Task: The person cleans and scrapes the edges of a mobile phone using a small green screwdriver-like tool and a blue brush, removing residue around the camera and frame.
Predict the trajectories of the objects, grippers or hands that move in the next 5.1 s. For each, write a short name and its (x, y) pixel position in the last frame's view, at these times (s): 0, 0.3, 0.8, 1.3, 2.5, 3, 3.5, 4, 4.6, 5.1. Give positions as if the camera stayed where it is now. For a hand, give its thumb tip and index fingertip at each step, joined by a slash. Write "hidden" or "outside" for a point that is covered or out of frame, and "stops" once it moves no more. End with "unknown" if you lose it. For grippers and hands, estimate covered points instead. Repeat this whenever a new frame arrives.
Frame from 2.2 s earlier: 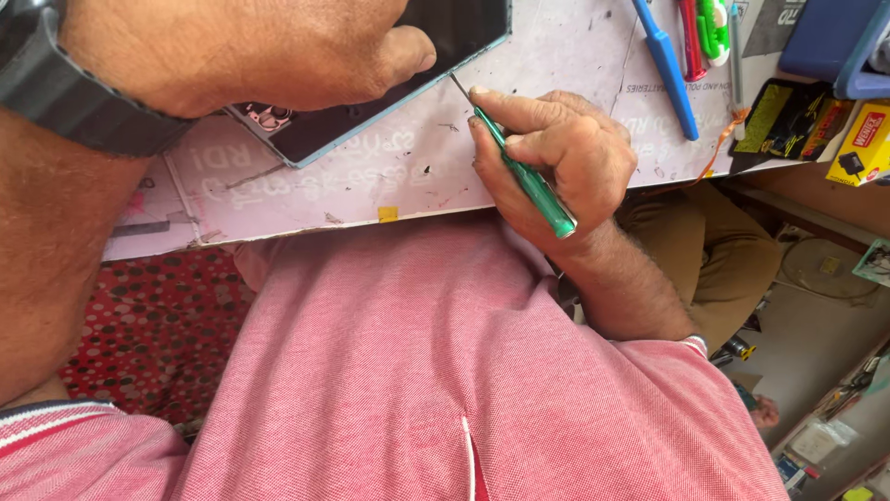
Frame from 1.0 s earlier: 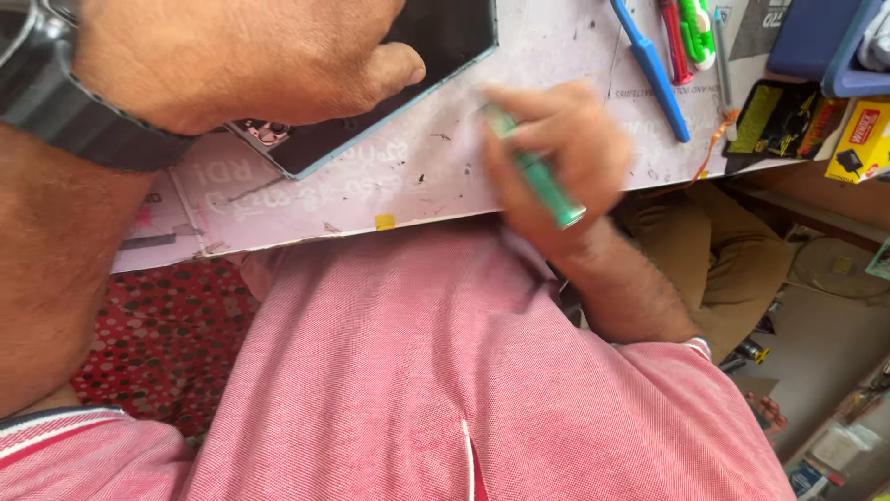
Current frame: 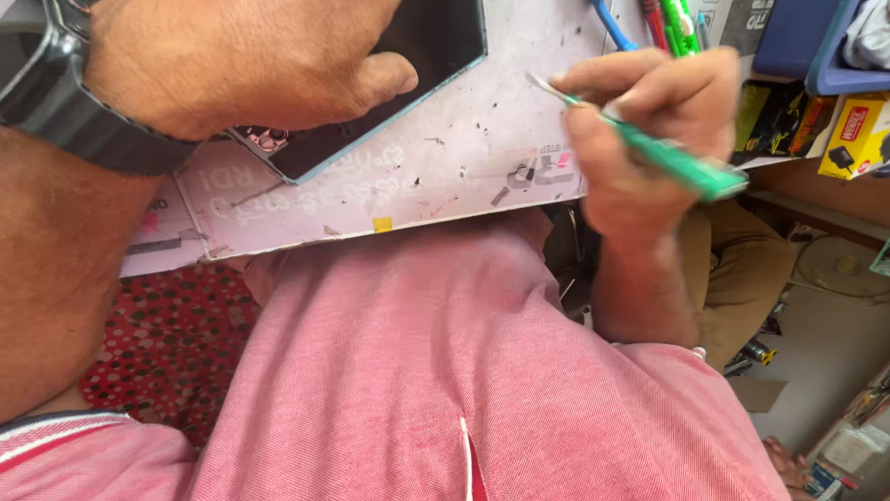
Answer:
green screwdriver: (645, 143) (561, 77) (584, 57) (583, 70) (632, 65) (588, 104) (577, 116) (575, 124) (511, 105) (550, 118)
black phone back panel with blue edge: (364, 81) (373, 87) (371, 87) (370, 107) (400, 79) (406, 101) (400, 110) (398, 113) (391, 95) (413, 161)
left hand: (398, 80)/(345, 31) (417, 98)/(406, 14) (417, 102)/(417, 7) (416, 132)/(420, 63) (372, 131)/outside (358, 147)/(435, 31) (385, 167)/(420, 52) (374, 165)/(419, 54) (376, 136)/(410, 36) (393, 201)/(441, 104)
right hand: (576, 101)/(628, 92) (472, 109)/(528, 44) (503, 56)/(511, 52) (522, 90)/(501, 89) (588, 70)/(558, 76) (533, 115)/(556, 91) (518, 119)/(545, 100) (522, 121)/(551, 99) (499, 98)/(498, 75) outside

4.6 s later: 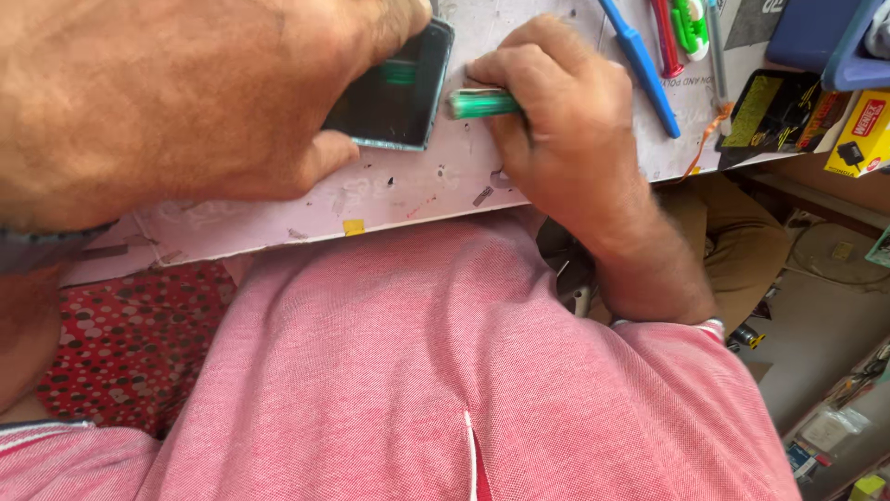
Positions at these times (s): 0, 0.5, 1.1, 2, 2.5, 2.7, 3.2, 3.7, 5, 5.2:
green screwdriver: (498, 103) (539, 118) (594, 139) (581, 82) (590, 77) (583, 88) (588, 81) (582, 95) (565, 127) (574, 121)
black phone back panel with blue edge: (370, 95) (396, 164) (391, 109) (395, 115) (398, 115) (395, 118) (394, 117) (394, 124) (401, 126) (396, 120)
left hand: (355, 139)/(388, 31) (376, 206)/(424, 104) (347, 158)/(415, 42) (363, 165)/(422, 48) (361, 160)/(425, 51) (364, 163)/(424, 53) (360, 155)/(421, 42) (356, 144)/(421, 46) (372, 125)/(425, 51) (364, 139)/(426, 46)
right hand: (485, 96)/(484, 72) outside (518, 126)/(544, 105) (507, 77)/(548, 67) (515, 74)/(557, 56) (508, 83)/(547, 70) (520, 75)/(559, 61) (508, 84)/(549, 71) (497, 103)/(530, 102) (500, 101)/(536, 98)

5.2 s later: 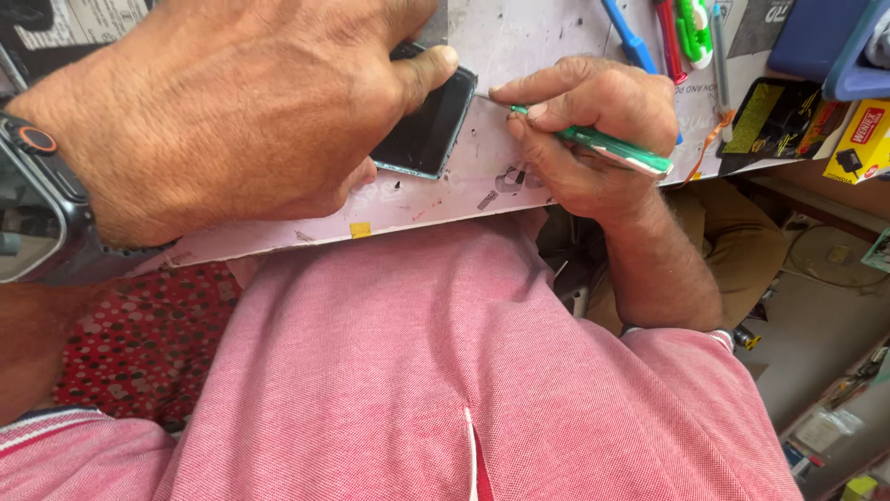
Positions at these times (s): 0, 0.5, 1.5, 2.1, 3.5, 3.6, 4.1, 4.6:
green screwdriver: (581, 136) (582, 122) (575, 121) (581, 125) (565, 169) (568, 165) (561, 149) (577, 127)
left hand: (371, 150)/(437, 59) (363, 152)/(434, 59) (373, 151)/(439, 57) (375, 147)/(439, 59) (372, 157)/(428, 55) (364, 159)/(414, 53) (365, 138)/(412, 54) (367, 146)/(396, 69)
right hand: (508, 113)/(544, 112) (510, 104)/(553, 96) (512, 94)/(560, 93) (516, 98)/(562, 92) (481, 147)/(522, 140) (489, 138)/(528, 132) (485, 136)/(526, 125) (492, 132)/(534, 121)

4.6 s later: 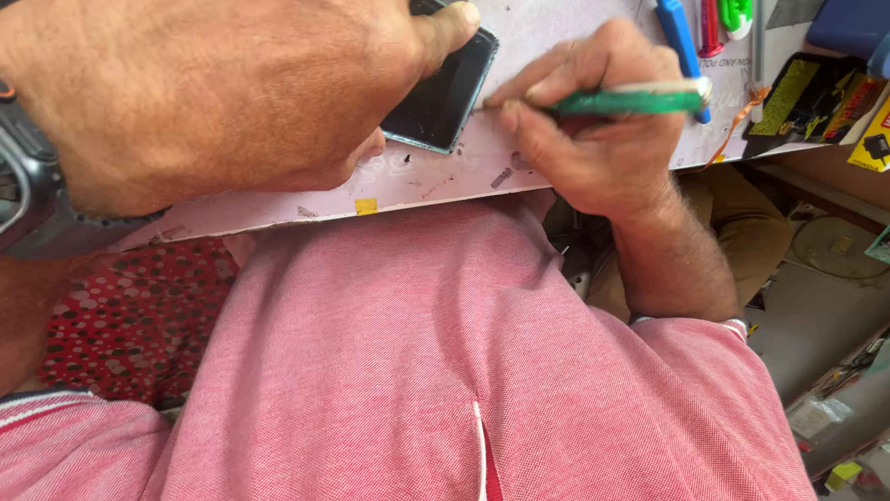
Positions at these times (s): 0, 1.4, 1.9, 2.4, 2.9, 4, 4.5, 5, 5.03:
green screwdriver: (598, 103) (712, 91) (632, 28) (567, 39) (596, 80) (507, 112) (515, 87) (500, 107) (505, 104)
black phone back panel with blue edge: (417, 100) (413, 95) (435, 81) outside (343, 27) (348, 33) (338, 40) (336, 28) (338, 29)
left hand: (375, 120)/(407, 37) (368, 131)/(456, 15) (415, 140)/outside (379, 43)/outside (285, 34)/outside (342, 75)/outside (331, 67)/(320, 16) (350, 60)/(321, 4) (349, 60)/(322, 4)
right hand: (506, 109)/(552, 96) (605, 76)/(639, 42) (523, 69)/(539, 24) (472, 75)/(483, 41) (535, 84)/(509, 82) (438, 84)/(460, 77) (453, 64)/(477, 58) (441, 71)/(469, 71) (443, 69)/(470, 70)

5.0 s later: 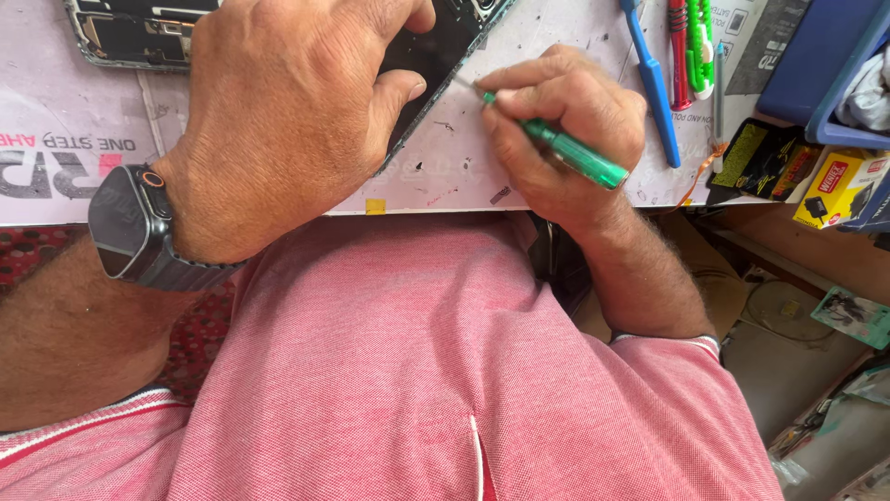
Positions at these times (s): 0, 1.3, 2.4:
green screwdriver: (547, 135) (539, 153) (612, 82)
black phone back panel with blue edge: (412, 56) (425, 54) (453, 41)
left hand: (414, 84)/(405, 34) (423, 91)/outside (442, 89)/outside
right hand: (491, 99)/(520, 102) (474, 121)/(514, 124) (559, 47)/(594, 49)

